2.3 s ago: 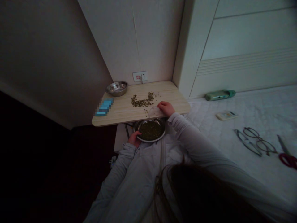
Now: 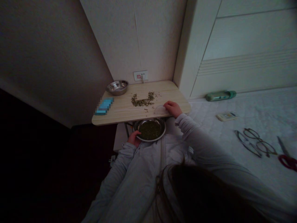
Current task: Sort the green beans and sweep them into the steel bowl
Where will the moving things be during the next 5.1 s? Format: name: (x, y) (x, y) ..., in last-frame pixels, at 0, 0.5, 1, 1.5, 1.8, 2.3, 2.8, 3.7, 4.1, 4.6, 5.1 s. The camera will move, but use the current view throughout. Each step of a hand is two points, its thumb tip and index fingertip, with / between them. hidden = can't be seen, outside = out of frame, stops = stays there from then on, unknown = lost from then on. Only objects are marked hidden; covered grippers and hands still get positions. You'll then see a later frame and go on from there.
clear plastic scraper: (160, 110) (160, 110) (159, 111) (159, 111) (159, 111) (160, 111) (160, 111) (152, 111) (151, 112) (154, 108) (153, 112)
right hand: (165, 106)/(164, 107) (165, 106)/(164, 107) (165, 107)/(163, 108) (164, 107)/(163, 108) (164, 107)/(163, 108) (165, 106)/(164, 108) (165, 107)/(164, 108) (157, 108)/(156, 109) (156, 109)/(155, 110) (159, 106)/(158, 107) (159, 111)/(158, 111)

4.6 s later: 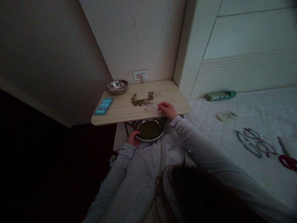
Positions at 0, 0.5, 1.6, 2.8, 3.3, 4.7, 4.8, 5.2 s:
clear plastic scraper: (154, 108) (153, 112) (161, 98) (162, 97) (162, 104) (152, 119) (152, 119) (151, 101)
right hand: (159, 106)/(158, 107) (159, 110)/(158, 110) (167, 98)/(167, 99) (168, 98)/(168, 98) (168, 104)/(167, 104) (158, 120)/(157, 118) (157, 119)/(156, 117) (158, 99)/(156, 100)

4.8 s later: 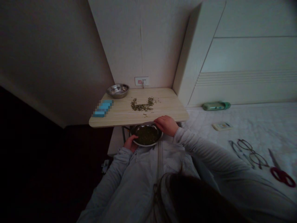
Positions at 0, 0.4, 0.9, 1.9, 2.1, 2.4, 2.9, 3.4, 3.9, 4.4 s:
clear plastic scraper: (151, 125) (151, 107) (152, 108) (147, 109) (147, 112) (146, 112) (146, 114) stops
right hand: (156, 125)/(155, 123) (157, 105)/(156, 106) (157, 109)/(156, 106) (153, 111)/(151, 108) (153, 111)/(150, 109) (153, 112)/(150, 110) (153, 114)/(150, 111) stops

